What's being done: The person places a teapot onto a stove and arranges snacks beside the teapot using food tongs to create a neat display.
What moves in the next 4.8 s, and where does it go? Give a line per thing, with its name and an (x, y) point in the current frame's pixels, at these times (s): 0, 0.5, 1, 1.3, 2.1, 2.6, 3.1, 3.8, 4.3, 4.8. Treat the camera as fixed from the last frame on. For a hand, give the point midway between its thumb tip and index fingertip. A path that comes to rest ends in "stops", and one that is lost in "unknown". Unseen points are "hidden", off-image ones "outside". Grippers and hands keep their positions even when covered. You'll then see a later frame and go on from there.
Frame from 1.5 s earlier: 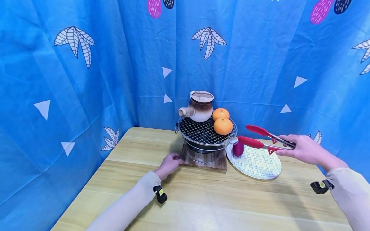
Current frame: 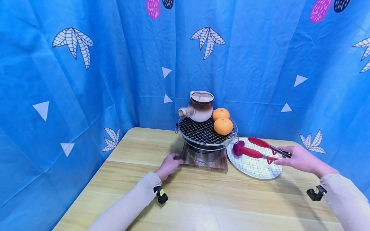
red-tipped metal tongs: (268, 151) (264, 155) (262, 155) (261, 155) stops
right hand: (274, 156) (271, 159) (268, 160) (267, 160) (263, 159) (263, 158) (263, 159) stops

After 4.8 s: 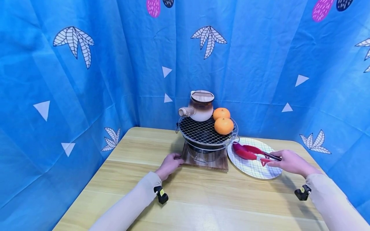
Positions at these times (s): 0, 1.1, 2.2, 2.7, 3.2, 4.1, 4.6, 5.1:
red-tipped metal tongs: (260, 155) (271, 151) (277, 144) (277, 139) (277, 135) (275, 129) (270, 126) (262, 123)
purple sweet potato: (239, 148) (248, 143) (251, 135) (250, 130) (249, 126) (246, 121) (241, 118) (233, 116)
right hand: (267, 160) (278, 157) (285, 150) (286, 145) (285, 140) (284, 135) (280, 131) (272, 128)

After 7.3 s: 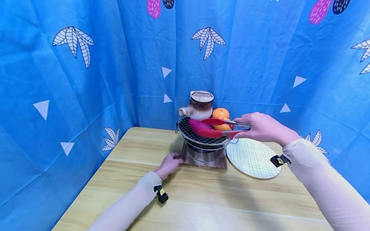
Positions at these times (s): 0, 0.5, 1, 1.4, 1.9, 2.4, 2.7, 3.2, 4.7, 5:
red-tipped metal tongs: (224, 128) (220, 129) (220, 129) (220, 128) (221, 127) (228, 126) (234, 125) (249, 126) (276, 141) (278, 145)
right hand: (232, 129) (228, 131) (227, 131) (227, 131) (230, 130) (237, 128) (244, 129) (259, 131) (286, 148) (288, 151)

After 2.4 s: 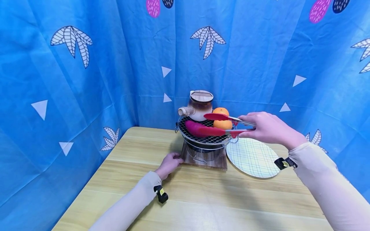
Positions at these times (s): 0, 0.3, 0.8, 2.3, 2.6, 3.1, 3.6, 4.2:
red-tipped metal tongs: (228, 125) (234, 125) (249, 126) (276, 141) (278, 144) (282, 150) (284, 156) (284, 160)
right hand: (237, 128) (243, 128) (258, 130) (286, 147) (288, 151) (291, 156) (293, 162) (292, 166)

